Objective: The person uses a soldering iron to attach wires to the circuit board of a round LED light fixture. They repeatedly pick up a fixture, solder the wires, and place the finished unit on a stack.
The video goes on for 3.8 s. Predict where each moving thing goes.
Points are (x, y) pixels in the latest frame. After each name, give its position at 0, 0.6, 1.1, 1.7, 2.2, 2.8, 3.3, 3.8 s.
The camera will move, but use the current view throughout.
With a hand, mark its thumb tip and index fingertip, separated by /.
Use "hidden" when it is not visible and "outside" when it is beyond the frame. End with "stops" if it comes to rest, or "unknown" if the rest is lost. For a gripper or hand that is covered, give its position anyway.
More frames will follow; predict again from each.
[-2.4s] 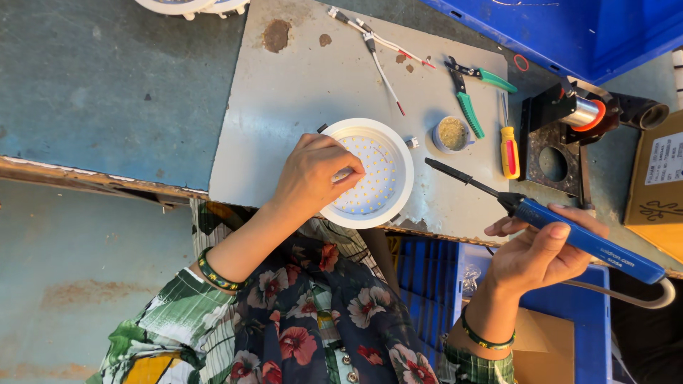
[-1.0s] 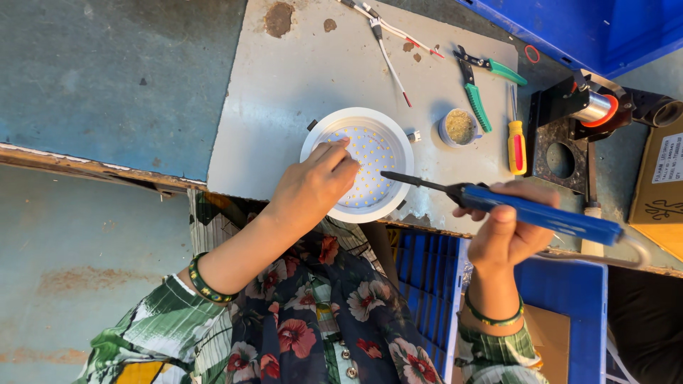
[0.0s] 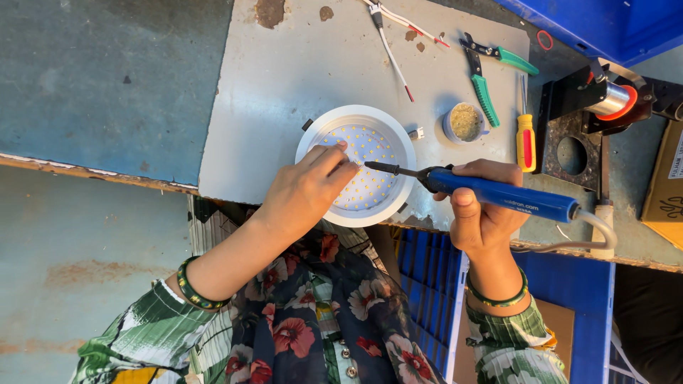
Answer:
blue soldering iron: (472, 189) (466, 186) (461, 186) (450, 191) (447, 211) outside outside outside
round white LED fixture: (355, 165) (356, 166) (354, 166) (356, 165) (354, 167) (341, 171) stops
left hand: (336, 179)/(350, 167) (340, 178)/(351, 167) (338, 179)/(349, 168) (339, 178)/(349, 167) (338, 181)/(347, 170) (326, 187)/(339, 175) (275, 133)/(271, 112) (284, 136)/(282, 118)
right hand: (458, 192)/(461, 176) (454, 187)/(457, 173) (452, 188)/(456, 172) (434, 191)/(449, 170) (438, 210)/(460, 183) outside outside (390, 245)/(394, 248)

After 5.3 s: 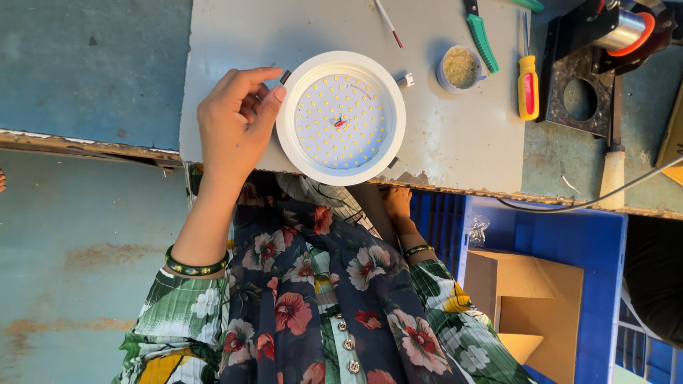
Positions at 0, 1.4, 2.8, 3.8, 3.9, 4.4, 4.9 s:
round white LED fixture: (340, 118) (338, 120) (333, 111) (340, 113) (339, 113) (336, 115) (293, 83)
left hand: (284, 89)/(277, 71) (285, 95)/(278, 76) (288, 93)/(274, 73) (295, 97)/(278, 78) (295, 96)/(278, 78) (293, 97)/(278, 79) (229, 65)/(220, 47)
right hand: (374, 186)/(392, 173) (282, 215)/(282, 203) (351, 171)/(355, 161) (365, 158)/(373, 142) (356, 148)/(363, 129) (284, 164)/(273, 136) (297, 164)/(293, 140)

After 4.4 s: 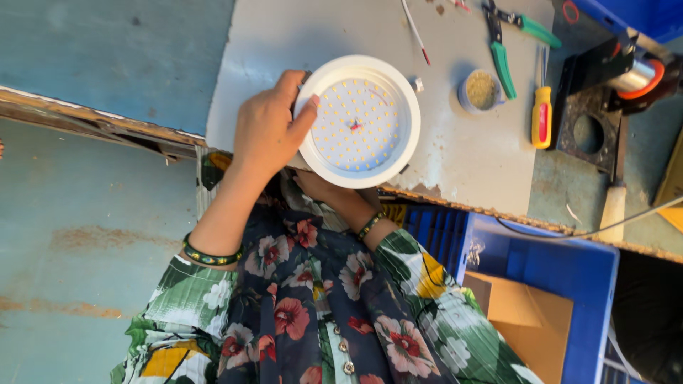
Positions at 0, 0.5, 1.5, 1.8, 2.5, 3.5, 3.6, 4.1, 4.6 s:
round white LED fixture: (356, 122) (319, 86) outside outside hidden hidden hidden hidden hidden
round white LED fixture: hidden outside outside outside (61, 59) (32, 60) (82, 42) (283, 83) (284, 86)
yellow and red screwdriver: (542, 107) (542, 107) (542, 107) (542, 107) (542, 107) (542, 107) (542, 107) (537, 108) (520, 125)
left hand: (317, 99)/(305, 80) (259, 61)/(252, 44) outside outside (72, 119)/(64, 117) (10, 97)/outside (42, 86)/(34, 30) (269, 97)/(258, 64) (270, 97)/(261, 65)
right hand: (292, 164)/(285, 136) (304, 166)/(302, 143) (317, 143)/(318, 128) (333, 175)/(334, 161) (378, 203)/(382, 194) (356, 250)/(354, 226) (367, 251)/(362, 227) (521, 129)/(547, 113) (516, 147)/(534, 131)

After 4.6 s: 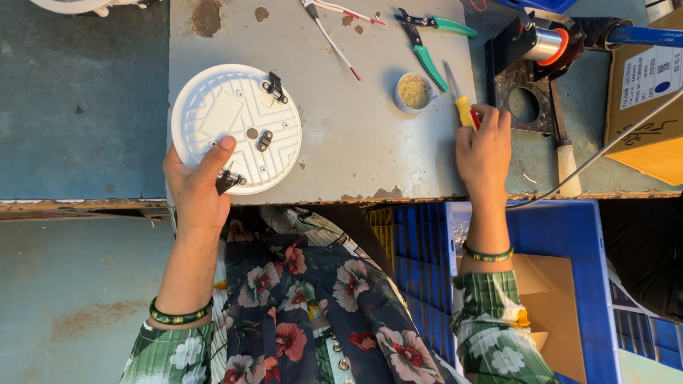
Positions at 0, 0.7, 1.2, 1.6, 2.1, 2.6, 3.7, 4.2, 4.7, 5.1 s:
round white LED fixture: (236, 129) (237, 129) (240, 129) (244, 125) (271, 123) (278, 132) (160, 78) (175, 100) (185, 98) (191, 93)
yellow and red screwdriver: (464, 108) (389, 223) (391, 235) (394, 247) (335, 173) (341, 183) (423, 129) (455, 116) (455, 140) (455, 140)
left hand: (227, 141)/(214, 115) (228, 141)/(216, 115) (230, 140)/(217, 114) (236, 143)/(227, 121) (277, 158)/(271, 139) (293, 172)/(280, 159) (186, 105)/(163, 84) (178, 113)/(159, 94) (183, 110)/(167, 88) (191, 108)/(175, 89)
right hand: (467, 128)/(479, 110) (380, 227)/(386, 219) (365, 204)/(370, 198) (385, 255)/(392, 250) (350, 188)/(355, 176) (356, 201)/(361, 187) (450, 145)/(445, 132) (474, 120)/(479, 94) (342, 48)/(358, 45) (358, 36)/(358, 31)

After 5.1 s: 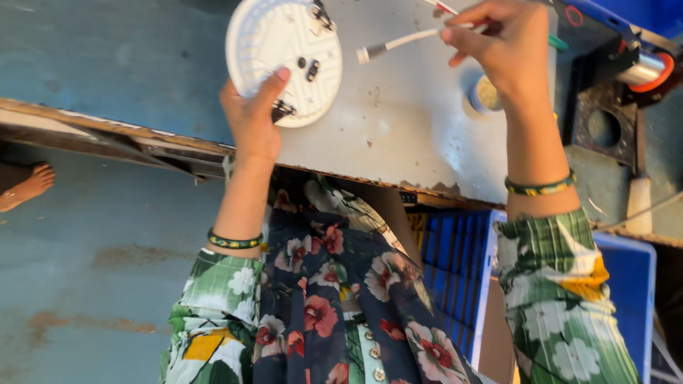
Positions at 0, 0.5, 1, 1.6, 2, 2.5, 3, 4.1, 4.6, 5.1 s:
round white LED fixture: (284, 59) (282, 61) (276, 62) (279, 62) (279, 63) (285, 63) (344, 107) (358, 128) (372, 145) (387, 157)
short white wire with connector: (418, 35) (438, 31) (509, 33) (595, 44) (587, 43) (490, 115) (393, 186) (406, 197) (404, 202) hidden
left hand: (282, 72)/(270, 53) (282, 77)/(263, 53) (276, 79)/(259, 51) (278, 79)/(261, 52) (278, 79)/(261, 51) (285, 83)/(272, 63) (344, 147)/(334, 121) (353, 165)/(346, 145) (367, 186)/(385, 165) (373, 195)/(395, 181)
right hand: (453, 30)/(453, 25) (483, 28)/(493, 27) (512, 54)/(510, 49) (516, 73)/(517, 79) (511, 73)/(513, 75) (529, 66)/(530, 68) (375, 143)/(368, 146) (378, 156)/(373, 159) (386, 169)/(381, 153) (393, 182)/(414, 146)

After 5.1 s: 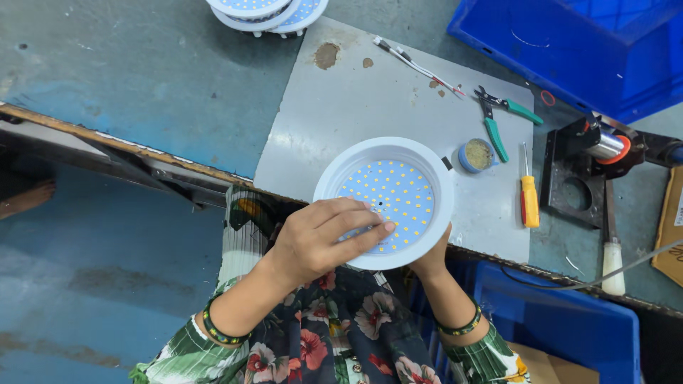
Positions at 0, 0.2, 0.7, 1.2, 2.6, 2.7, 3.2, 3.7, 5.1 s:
round white LED fixture: (383, 203) (385, 206) (387, 211) (393, 230) (385, 198) (380, 184) (386, 169) (375, 176) (369, 171)
left hand: (368, 236)/(389, 225) (367, 239)/(388, 228) (368, 246)/(391, 234) (372, 255)/(393, 253) (368, 224)/(389, 218) (364, 208)/(388, 201) (379, 176)/(371, 147) (373, 178)/(369, 169) (366, 181)/(359, 171)

